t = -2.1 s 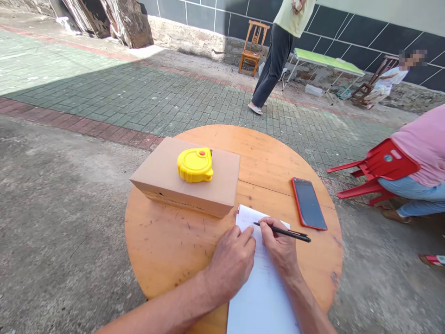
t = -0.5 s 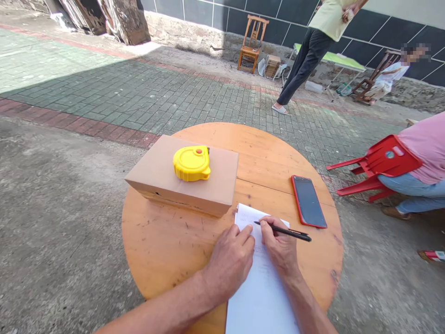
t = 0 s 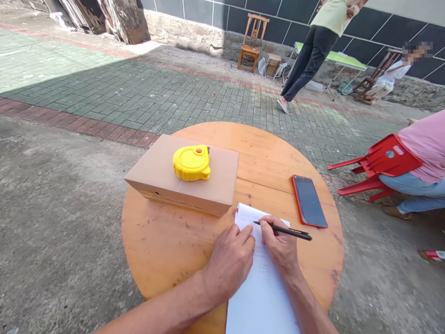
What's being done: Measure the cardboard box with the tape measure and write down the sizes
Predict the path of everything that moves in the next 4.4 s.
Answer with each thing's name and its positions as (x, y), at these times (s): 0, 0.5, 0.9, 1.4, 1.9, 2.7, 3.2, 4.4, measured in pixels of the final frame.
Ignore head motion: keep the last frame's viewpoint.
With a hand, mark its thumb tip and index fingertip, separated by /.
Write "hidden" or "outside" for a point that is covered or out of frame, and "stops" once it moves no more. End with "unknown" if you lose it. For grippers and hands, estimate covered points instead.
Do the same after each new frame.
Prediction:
black pen: (283, 230) (290, 231) (285, 230) (284, 229) (290, 229) (286, 230) (284, 230) (292, 230)

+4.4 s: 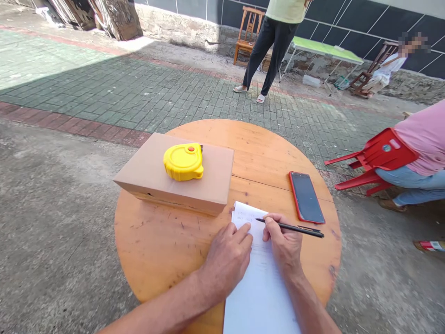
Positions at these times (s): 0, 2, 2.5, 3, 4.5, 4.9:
black pen: (290, 227) (272, 238) stops
left hand: (245, 246)/(251, 245) (233, 312)/(236, 277) (127, 266)/(129, 238) (113, 255)/(100, 222) (226, 333)/(242, 307) (229, 318)/(240, 296)

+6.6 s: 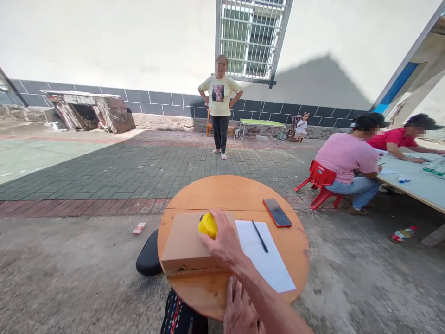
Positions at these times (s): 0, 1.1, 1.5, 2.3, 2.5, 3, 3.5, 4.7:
yellow tape measure: (208, 225) (295, 309) outside (264, 277) (262, 277) outside hidden (270, 207)
brown cardboard box: (196, 244) (196, 244) (196, 244) (211, 243) (212, 242) (215, 243) stops
left hand: (266, 304)/(262, 279) (256, 297)/(255, 287) (237, 312)/(234, 302) (181, 268)/(175, 249) (183, 270)/(174, 251) outside unknown
right hand: (204, 237)/(209, 213) (312, 295)/(288, 289) (300, 327)/(272, 302) (273, 260)/(256, 254) (273, 269)/(257, 262) outside/(255, 321) unknown

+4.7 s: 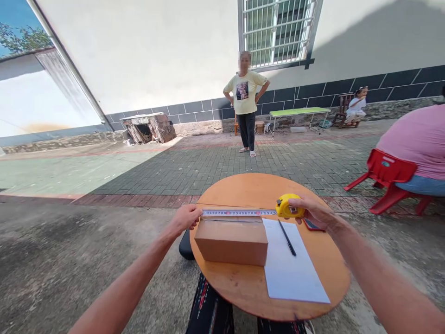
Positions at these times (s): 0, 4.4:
left hand: (205, 211)/(199, 218) (217, 202)/(220, 197)

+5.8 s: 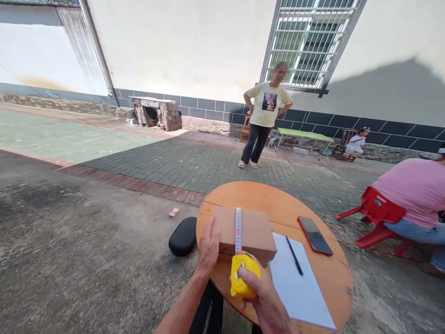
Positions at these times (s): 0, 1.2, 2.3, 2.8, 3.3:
yellow tape measure: (245, 276) (259, 299) (250, 237) (239, 218) (239, 218)
left hand: (216, 229)/(214, 217) (214, 227)/(206, 214) (216, 293)/(222, 282) (210, 280)/(208, 261) unknown
right hand: (242, 267)/(240, 255) (245, 322)/(243, 267) (247, 256)/(242, 221) (257, 228)/(258, 210) (274, 236)/(267, 233)

